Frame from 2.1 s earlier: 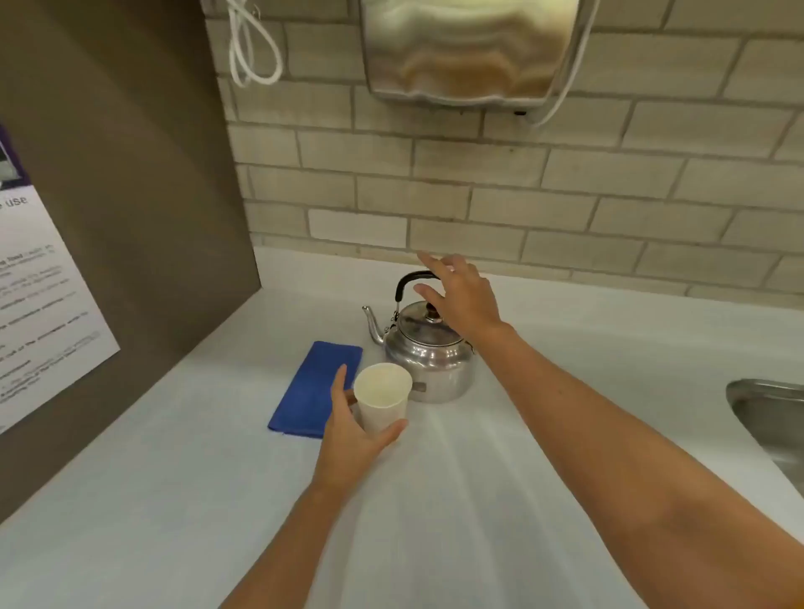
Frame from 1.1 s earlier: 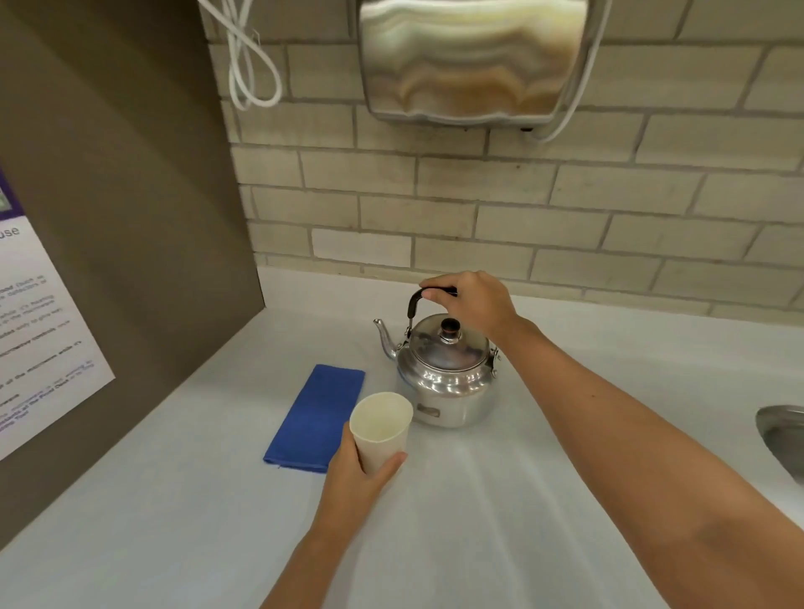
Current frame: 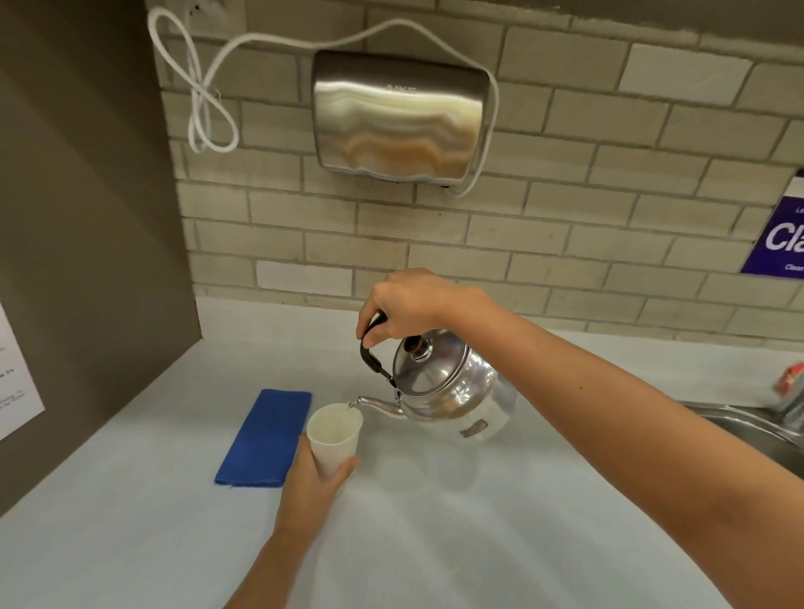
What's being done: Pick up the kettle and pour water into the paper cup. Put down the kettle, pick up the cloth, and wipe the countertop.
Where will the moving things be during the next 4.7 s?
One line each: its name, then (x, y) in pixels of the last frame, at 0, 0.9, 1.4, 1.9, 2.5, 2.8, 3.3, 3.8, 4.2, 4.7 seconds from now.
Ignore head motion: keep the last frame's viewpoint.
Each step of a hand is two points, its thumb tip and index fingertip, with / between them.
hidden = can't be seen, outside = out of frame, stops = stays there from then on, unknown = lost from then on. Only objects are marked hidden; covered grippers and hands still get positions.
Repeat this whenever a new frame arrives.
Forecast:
silver metal kettle: (450, 382) (447, 376) (452, 370) (453, 369) (449, 368) (446, 369) (444, 381) (423, 374) (381, 383) (374, 385)
right hand: (361, 342)/(359, 334) (353, 350)/(351, 340) (359, 344)/(356, 336) (361, 345)/(358, 336) (353, 346)/(350, 337) (350, 349)/(347, 341) (361, 352)/(356, 343) (391, 299)/(386, 295) (359, 313)/(356, 312) (353, 317)/(351, 315)

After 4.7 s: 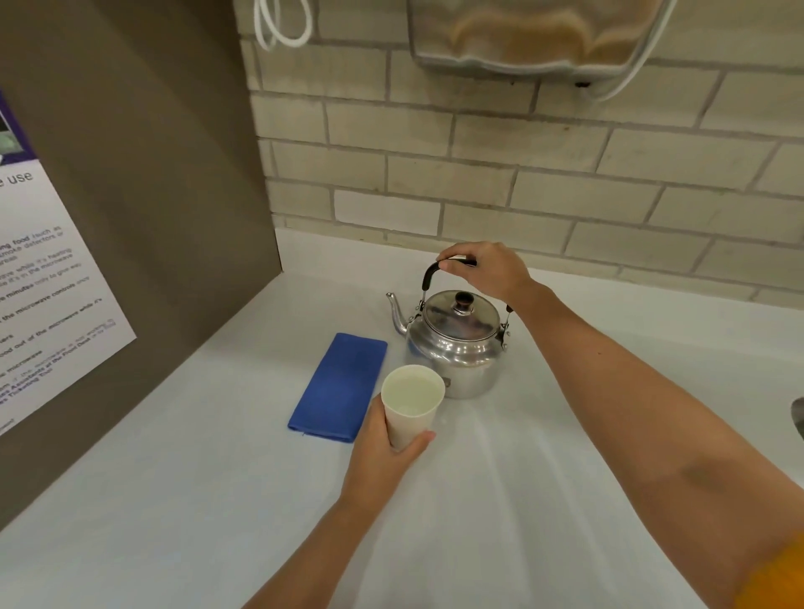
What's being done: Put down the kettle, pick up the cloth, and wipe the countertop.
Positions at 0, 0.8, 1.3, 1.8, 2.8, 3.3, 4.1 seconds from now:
folded blue cloth: (338, 387) (343, 384) (347, 385) (310, 480) (501, 522) (308, 522) (322, 502)
left hand: (436, 434)/(405, 390) (346, 384)/(356, 372) (362, 374)/(369, 349) (327, 464)/(331, 422) (527, 506)/(512, 457) (333, 504)/(322, 455) (343, 482)/(337, 435)
right hand: (440, 263)/(437, 261) (499, 468)/(506, 437) (531, 487)/(539, 454) (523, 492)/(528, 455) (581, 502)/(562, 466) (530, 492)/(520, 459) (526, 492)/(517, 457)

